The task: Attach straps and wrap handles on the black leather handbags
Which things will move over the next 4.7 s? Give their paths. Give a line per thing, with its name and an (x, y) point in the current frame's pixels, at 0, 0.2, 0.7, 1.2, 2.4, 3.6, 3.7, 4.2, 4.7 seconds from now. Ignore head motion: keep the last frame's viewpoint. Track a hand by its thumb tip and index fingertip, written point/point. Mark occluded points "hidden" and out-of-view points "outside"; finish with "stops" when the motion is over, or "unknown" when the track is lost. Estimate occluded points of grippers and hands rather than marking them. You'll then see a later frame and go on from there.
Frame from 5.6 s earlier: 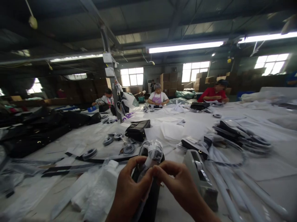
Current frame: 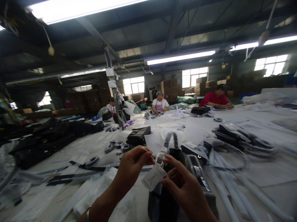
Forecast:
black leather handbag: (167, 188) (168, 185) (168, 185) (168, 185) (172, 178) (169, 184) stops
hang tag with string: (154, 177) (151, 176) (173, 169) (174, 158) (168, 174) (176, 181) (178, 184) (168, 178) (165, 183)
left hand: (153, 152)/(153, 156) (153, 150)/(153, 154) (152, 148)/(153, 153) (154, 148)/(154, 152) (161, 153)/(160, 158) (175, 166)/(175, 173) (172, 167)/(173, 174) (155, 165)/(157, 165) (150, 168)/(153, 175)
right hand: (162, 178)/(164, 157) (164, 183)/(166, 159) (181, 173)/(177, 161) (189, 174)/(182, 170) (178, 181)/(171, 178) (177, 208)/(166, 190) (179, 194)/(170, 192) (168, 167)/(167, 173) (165, 184)/(162, 175)

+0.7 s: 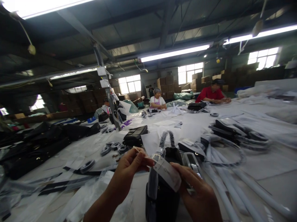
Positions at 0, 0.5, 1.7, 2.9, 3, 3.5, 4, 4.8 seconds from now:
black leather handbag: (165, 188) (165, 188) (168, 180) (166, 185) stops
hang tag with string: (167, 173) (169, 161) (161, 179) (170, 187) (172, 190) (164, 181) (161, 186) (153, 194)
left hand: (144, 152)/(146, 157) (146, 151)/(147, 155) (153, 157)/(153, 162) (169, 170)/(169, 178) (166, 172)/(167, 179) (150, 168)/(152, 167) (145, 172)/(148, 178) (144, 186)/(149, 181)
right hand: (176, 177)/(172, 164) (184, 177)/(177, 174) (173, 186)/(166, 182) (171, 219)/(161, 196) (173, 202)/(165, 198) (163, 169)/(163, 176) (160, 188)/(158, 178) (154, 193)/(156, 196)

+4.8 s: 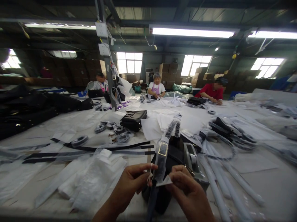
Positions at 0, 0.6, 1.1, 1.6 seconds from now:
hang tag with string: (163, 181) (157, 175) (156, 181) (144, 203)
left hand: (153, 172)/(156, 167) (159, 178)/(160, 167) (149, 184)/(153, 170) (139, 200)/(133, 188)
right hand: (167, 182)/(167, 184) (161, 178)/(155, 174) (162, 177)/(154, 170) (162, 181)/(160, 182)

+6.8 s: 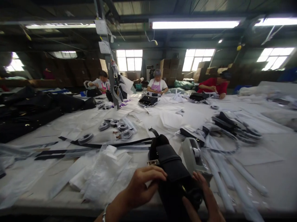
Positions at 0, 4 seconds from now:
black leather handbag: (173, 176) (157, 177)
left hand: (158, 181)/(169, 180) (112, 163)/(107, 152)

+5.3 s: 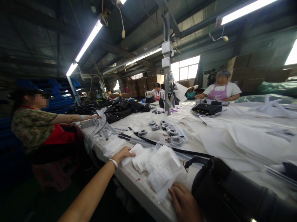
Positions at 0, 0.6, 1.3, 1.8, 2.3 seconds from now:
left hand: (135, 152)/(134, 151) (126, 149)/(126, 150) (147, 149)/(146, 147) stops

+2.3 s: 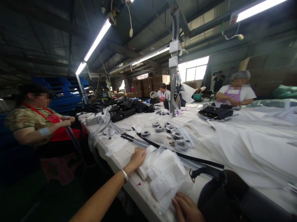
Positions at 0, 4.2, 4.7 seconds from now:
black strap in plastic sleeve: (155, 147) (175, 116) (160, 170)
left hand: (148, 152)/(147, 149) (149, 106)/(149, 110) (110, 171)/(120, 159)

